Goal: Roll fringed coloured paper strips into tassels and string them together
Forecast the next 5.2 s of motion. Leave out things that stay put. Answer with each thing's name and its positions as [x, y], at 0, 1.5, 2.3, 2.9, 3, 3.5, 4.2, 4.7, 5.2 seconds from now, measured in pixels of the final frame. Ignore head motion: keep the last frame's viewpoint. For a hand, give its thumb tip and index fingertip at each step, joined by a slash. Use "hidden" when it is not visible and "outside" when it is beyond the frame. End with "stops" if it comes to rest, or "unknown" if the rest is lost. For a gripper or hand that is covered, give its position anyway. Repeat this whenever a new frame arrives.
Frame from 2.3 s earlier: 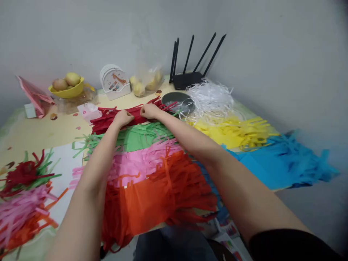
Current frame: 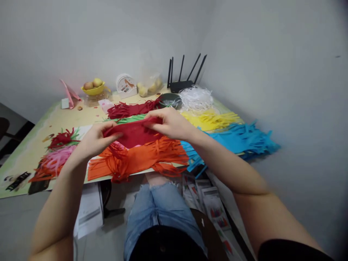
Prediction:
red fringed paper sheet: [134, 133] [142, 162] [136, 156] [137, 156] [137, 156] [140, 155] [139, 155] [141, 157] [140, 159]
left hand: [122, 135]/[121, 137] [130, 160]/[128, 165] [128, 154]/[126, 157] [119, 161]/[120, 163] [118, 161]/[120, 164] [127, 160]/[126, 159] [122, 161]/[126, 163] [128, 164]/[127, 163] [126, 164]/[129, 164]
right hand: [146, 126]/[141, 129] [154, 154]/[151, 151] [148, 151]/[147, 151] [157, 153]/[154, 158] [156, 152]/[155, 157] [153, 154]/[152, 154] [154, 152]/[153, 154] [152, 154]/[151, 155] [154, 160]/[150, 159]

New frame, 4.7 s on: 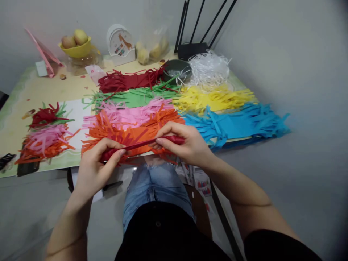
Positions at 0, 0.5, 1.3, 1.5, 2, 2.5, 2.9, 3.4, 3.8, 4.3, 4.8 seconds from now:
red fringed paper sheet: [140, 144] [139, 148] [137, 147] [139, 146] [138, 146] [139, 147] [135, 137] [129, 122] [130, 112] [119, 92] [139, 117]
left hand: [123, 152]/[122, 151] [120, 154]/[125, 154] [129, 149]/[131, 151] [134, 151]/[134, 148] [127, 147]/[132, 141] [133, 148]/[135, 145] [128, 143]/[131, 138] [126, 129]/[134, 122] [122, 119]/[133, 114] [119, 96]/[126, 89] [132, 101]/[132, 114]
right hand: [155, 141]/[153, 142] [158, 150]/[153, 148] [146, 144]/[143, 146] [145, 145]/[142, 148] [149, 144]/[140, 143] [153, 146]/[143, 151] [145, 139]/[136, 137] [145, 125]/[130, 126] [129, 120]/[129, 125] [116, 85]/[125, 94] [132, 100]/[127, 101]

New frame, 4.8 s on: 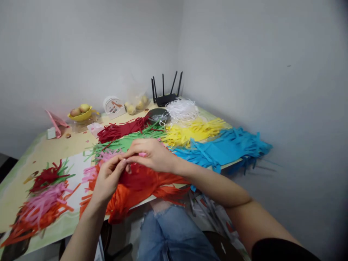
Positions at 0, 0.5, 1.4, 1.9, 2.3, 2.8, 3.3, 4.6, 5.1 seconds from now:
red fringed paper sheet: [133, 171] [141, 145] [136, 135] [127, 139] [118, 160] [114, 175] [118, 182] [19, 179] [46, 180]
left hand: [127, 159]/[128, 168] [138, 134]/[137, 142] [136, 127]/[134, 131] [129, 134]/[127, 135] [122, 153]/[121, 153] [118, 164]/[119, 164] [121, 170]/[118, 167] [45, 169]/[47, 170] unknown
right hand: [126, 160]/[123, 160] [137, 129]/[137, 132] [153, 116]/[155, 113] [135, 124]/[134, 124] [123, 151]/[123, 149] [118, 164]/[119, 161] [121, 168]/[120, 165] [149, 164]/[146, 162] [232, 147]/[227, 148]

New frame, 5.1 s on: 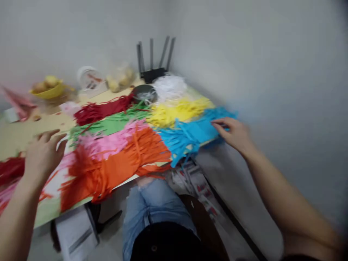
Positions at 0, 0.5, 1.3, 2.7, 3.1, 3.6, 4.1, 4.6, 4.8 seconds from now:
blue fringed paper sheet: [198, 133] [208, 125] [210, 124] [90, 66] [115, 143] [103, 147] [108, 148] [112, 138] [114, 149]
right hand: [212, 127]/[208, 127] [219, 134]/[211, 129] [221, 130]/[219, 128] [212, 114]/[210, 113] [112, 171]/[94, 134] [108, 153]/[100, 140] [113, 142]/[105, 138] [128, 137]/[119, 133] [139, 141]/[127, 143]

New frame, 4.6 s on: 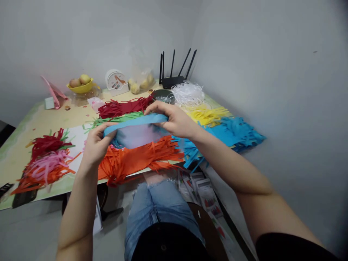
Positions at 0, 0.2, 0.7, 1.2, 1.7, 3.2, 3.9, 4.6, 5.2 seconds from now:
blue fringed paper sheet: [135, 126] [135, 135] [135, 140] [134, 138] [133, 138] [136, 142] [135, 142] [136, 145] [131, 138]
left hand: [117, 131]/[119, 129] [114, 139]/[120, 136] [117, 148]/[119, 145] [120, 142]/[115, 143] [114, 144]/[117, 143] [119, 147]/[119, 150] [123, 147]/[124, 141] [129, 150]/[133, 146] [123, 139]/[132, 137]
right hand: [153, 123]/[146, 119] [161, 129]/[150, 129] [158, 130]/[151, 135] [148, 132]/[148, 130] [151, 131]/[151, 134] [151, 138]/[150, 144] [150, 139]/[143, 140] [149, 143]/[141, 150] [131, 139]/[131, 143]

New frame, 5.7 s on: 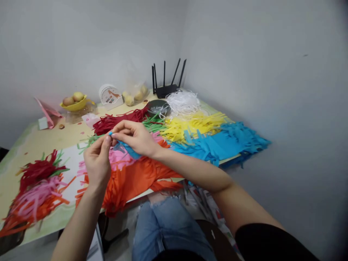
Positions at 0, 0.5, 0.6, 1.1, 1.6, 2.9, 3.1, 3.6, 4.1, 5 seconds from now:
blue fringed paper sheet: [117, 141] [95, 147] [100, 148] [110, 148] [112, 150] [107, 161] [107, 163] [108, 167] [112, 173] [110, 176]
left hand: [111, 137]/[113, 133] [82, 126]/[82, 130] [85, 127]/[83, 132] [104, 132]/[103, 134] [110, 135]/[107, 137] [113, 155]/[113, 155] [113, 159]/[114, 158] [112, 160]/[113, 159] [113, 161]/[113, 162] [115, 166]/[110, 166]

